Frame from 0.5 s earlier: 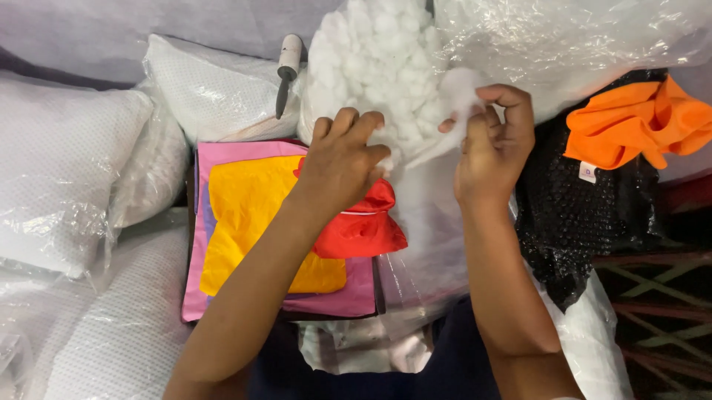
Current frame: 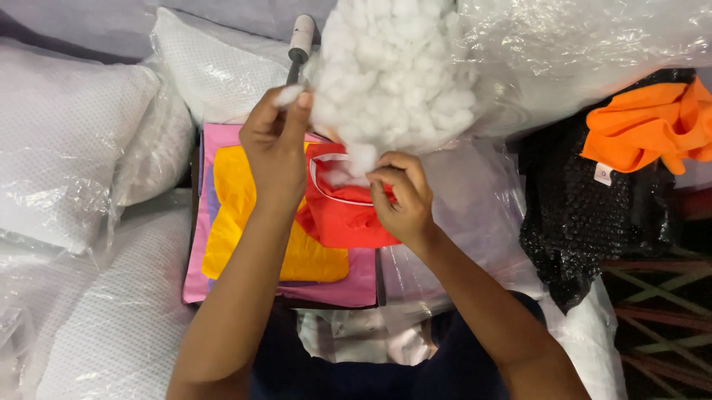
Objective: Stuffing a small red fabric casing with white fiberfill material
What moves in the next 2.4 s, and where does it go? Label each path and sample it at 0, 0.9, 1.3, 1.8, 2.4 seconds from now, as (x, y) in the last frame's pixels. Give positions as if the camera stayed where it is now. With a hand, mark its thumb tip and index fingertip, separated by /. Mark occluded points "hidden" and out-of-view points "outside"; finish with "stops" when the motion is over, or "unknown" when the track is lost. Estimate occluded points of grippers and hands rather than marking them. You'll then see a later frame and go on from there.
white fiberfill tuft: (360, 159) (349, 171) (352, 176) (350, 188) (345, 187)
small white fiberfill tuft: (288, 96) (348, 202) (335, 189) (333, 186) hidden
left hand: (304, 97)/(308, 93) (344, 197)/(350, 195) (328, 185)/(342, 175) (320, 180)/(326, 173) (308, 183)/(297, 178)
right hand: (376, 174)/(370, 174) (353, 187)/(358, 160) (367, 181)/(358, 174) (371, 197)/(355, 186) (374, 195)/(363, 197)

